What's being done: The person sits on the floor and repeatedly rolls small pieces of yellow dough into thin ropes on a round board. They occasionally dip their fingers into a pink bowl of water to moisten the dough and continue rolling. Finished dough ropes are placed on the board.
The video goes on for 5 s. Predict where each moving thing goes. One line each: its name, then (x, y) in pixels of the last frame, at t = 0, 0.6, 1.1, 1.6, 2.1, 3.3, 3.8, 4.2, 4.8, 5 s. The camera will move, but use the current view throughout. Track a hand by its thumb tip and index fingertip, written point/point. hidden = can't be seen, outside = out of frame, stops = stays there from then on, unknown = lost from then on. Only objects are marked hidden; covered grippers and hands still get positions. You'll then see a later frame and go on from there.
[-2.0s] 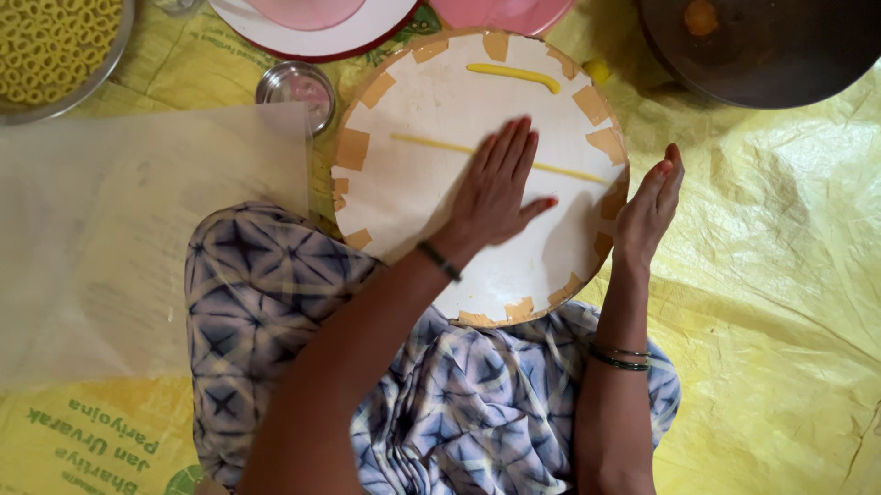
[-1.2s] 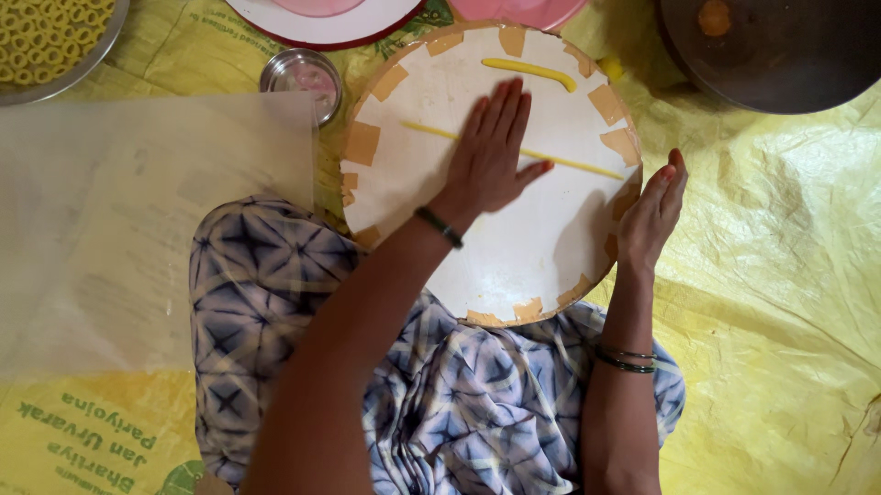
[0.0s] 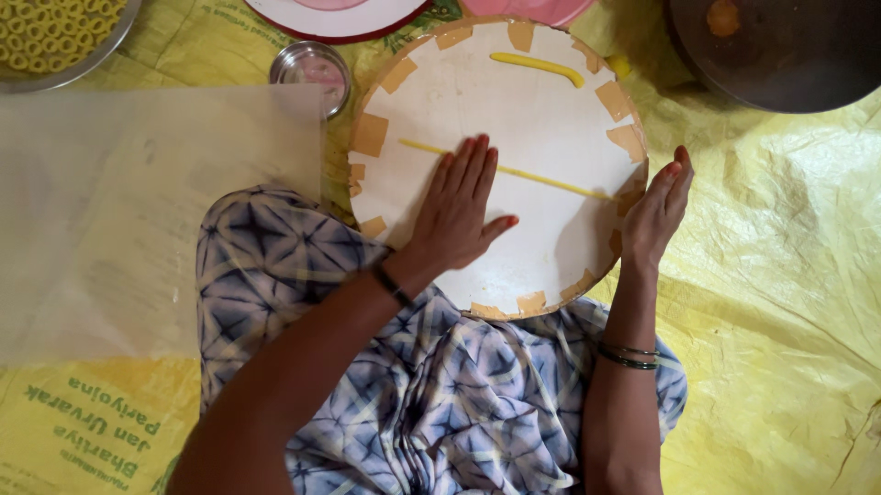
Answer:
long thin yellow dough rope: (505, 169) (516, 152) (508, 162) (500, 173) (511, 142) (509, 158) (510, 145) (507, 143) (506, 159) (507, 142)
left hand: (515, 218)/(488, 147) (523, 163)/(495, 93) (507, 182)/(484, 114) (464, 205)/(437, 135) (514, 159)/(482, 86) (540, 226)/(523, 158) (562, 205)/(545, 135) (568, 198)/(548, 129) (600, 237)/(594, 171) (611, 200)/(603, 131)

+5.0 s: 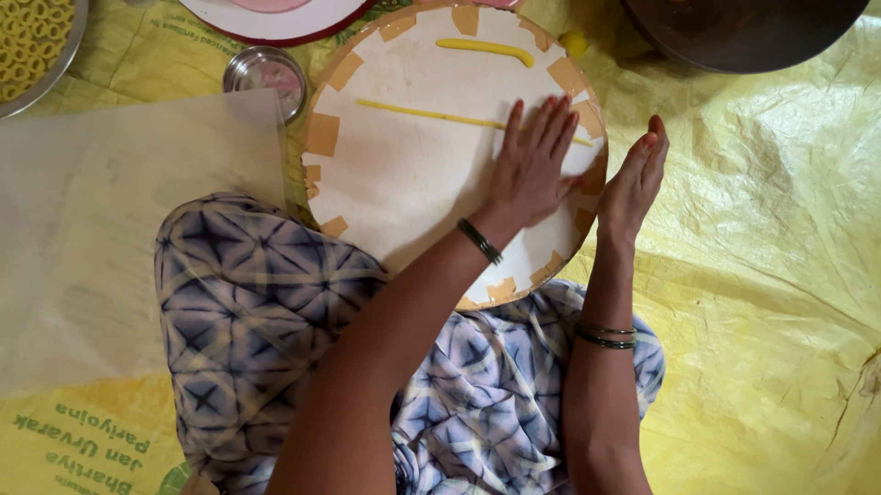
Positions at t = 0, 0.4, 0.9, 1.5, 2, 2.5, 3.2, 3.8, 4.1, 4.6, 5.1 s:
long thin yellow dough rope: (475, 122) (476, 144) (477, 127) (482, 117) (485, 125) (484, 103) (482, 95) (444, 105) (450, 84) (421, 107) (421, 103)
left hand: (584, 174)/(571, 104) (552, 221)/(532, 153) (520, 169)/(489, 100) (496, 147)/(462, 81) (493, 168)/(466, 105) (366, 32)/(347, 18) outside outside outside outside outside
right hand: (653, 134)/(657, 115) (657, 134)/(661, 113) (659, 130)/(664, 110) (661, 130)/(668, 111) (659, 127)/(669, 110) (659, 132)/(687, 109) (511, 12)/outside (449, 61)/(475, 7) outside (422, 65)/(450, 10) (419, 65)/(444, 9)

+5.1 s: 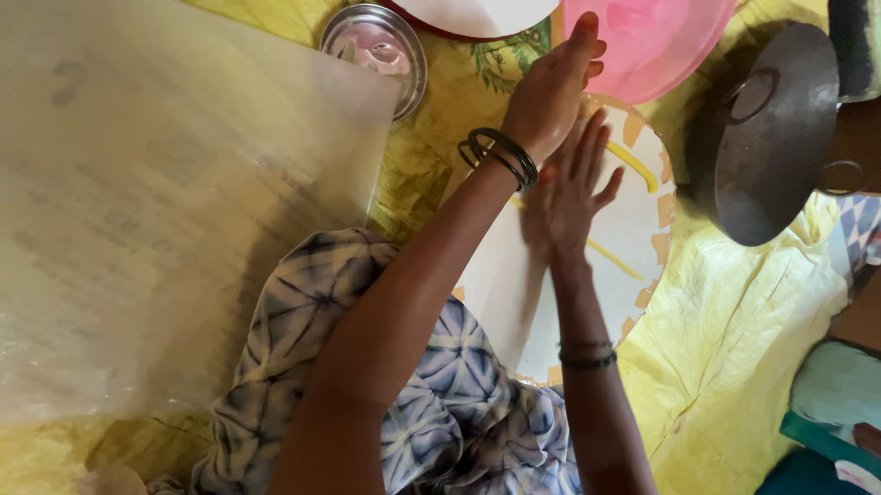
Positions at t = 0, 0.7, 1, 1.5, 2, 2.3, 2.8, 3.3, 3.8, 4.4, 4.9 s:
long thin yellow dough rope: (562, 227) (567, 214) (562, 239) (578, 223) (571, 235) (586, 224) (574, 239) (567, 229) (574, 218) (567, 231) (557, 245)
left hand: (584, 28)/(598, 46) (601, 41)/(605, 50) (625, 79)/(613, 87) (623, 79)/(610, 100) (634, 86)/(612, 111) (631, 87)/(613, 106) (624, 89)/(604, 106) (603, 69)/(598, 86) (598, 56)/(603, 66) (594, 46)/(602, 62) (595, 36)/(600, 50)
right hand: (548, 163)/(581, 119) (595, 151)/(627, 111) (566, 203)/(596, 159) (628, 166)/(664, 132) (606, 199)/(637, 162) (654, 182)/(685, 156) (624, 215)/(652, 181) (581, 201)/(611, 164) (595, 147)/(625, 114) (546, 162)/(576, 122) (503, 185)/(533, 139)

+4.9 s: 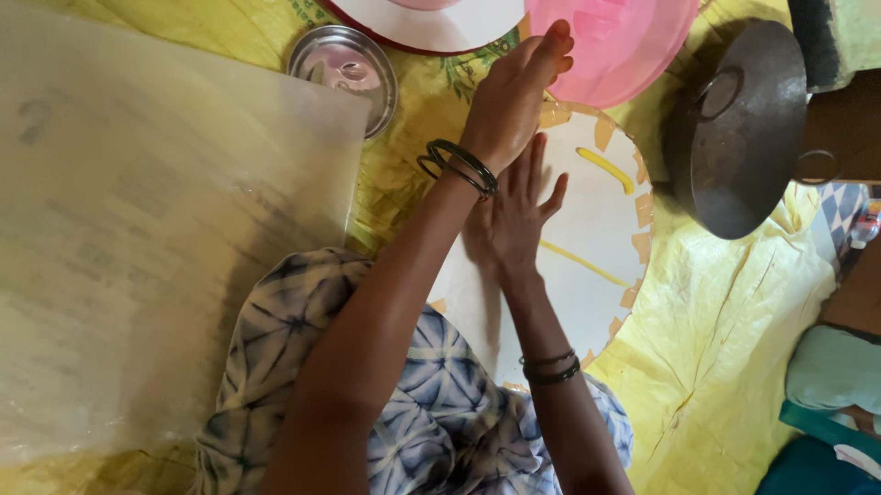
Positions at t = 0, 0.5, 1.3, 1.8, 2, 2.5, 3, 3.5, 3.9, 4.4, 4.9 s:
long thin yellow dough rope: (540, 243) (556, 213) (570, 213) (556, 229) (569, 216) (543, 243) (547, 236) (569, 242) (571, 254) (584, 253) (578, 249)
left hand: (558, 29)/(569, 40) (567, 37)/(572, 53) (594, 78)/(583, 86) (593, 80)/(582, 100) (592, 83)/(583, 104) (592, 78)/(584, 97) (589, 127)/(568, 140) (546, 203)/(547, 209) (574, 193)/(561, 209) (594, 193)/(595, 201) (585, 207)/(593, 200)
right hand: (482, 185)/(509, 135) (576, 127)/(611, 86) (612, 154)/(648, 119) (591, 195)/(621, 160) (633, 159)/(671, 129) (552, 239)/(566, 208) (521, 232)/(523, 219) (580, 216)/(578, 206) (585, 209)/(578, 200) (583, 207)/(574, 196) (583, 223)/(575, 218)

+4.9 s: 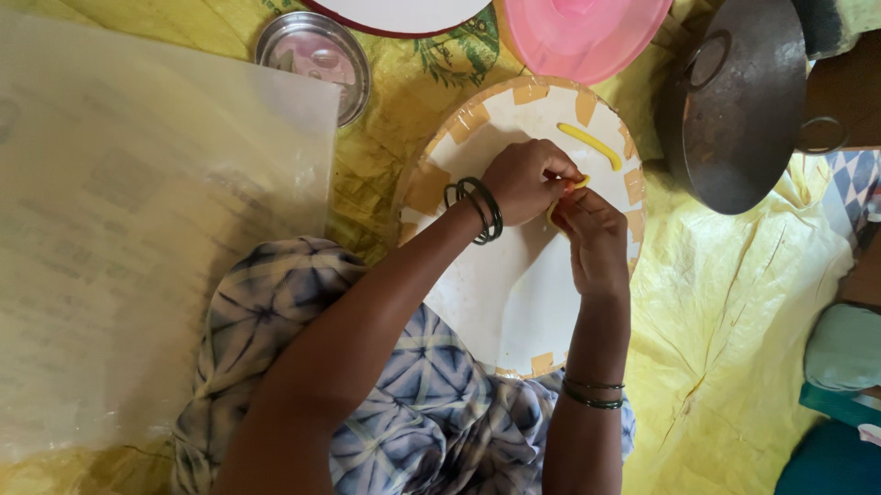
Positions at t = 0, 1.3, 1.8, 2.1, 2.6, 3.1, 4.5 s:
long thin yellow dough rope: (564, 230) (582, 233) stops
small yellow dough ring piece: (580, 183) (577, 122) (575, 106) (562, 131) (524, 183) (560, 413) outside
left hand: (566, 186)/(575, 178) (572, 129)/(568, 127) (573, 96)/(567, 115) (560, 116)/(560, 130) (523, 165)/(522, 175) (571, 381)/(549, 371) outside
right hand: (566, 203)/(557, 198) (546, 190)/(556, 165) (538, 187)/(558, 162) (548, 181)/(568, 156) (552, 271)/(561, 243) (580, 464)/(584, 431) outside

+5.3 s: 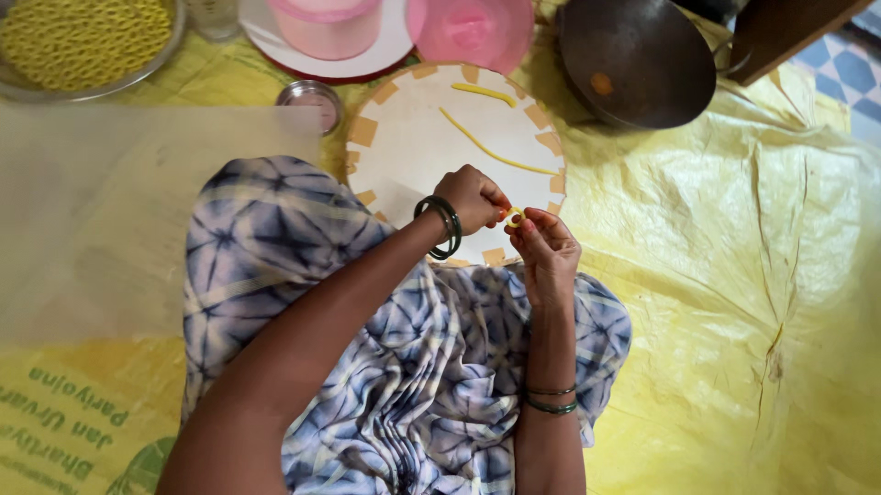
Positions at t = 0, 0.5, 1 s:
right hand: (527, 224)/(527, 212) (523, 209)/(524, 203) (511, 205)/(512, 199)

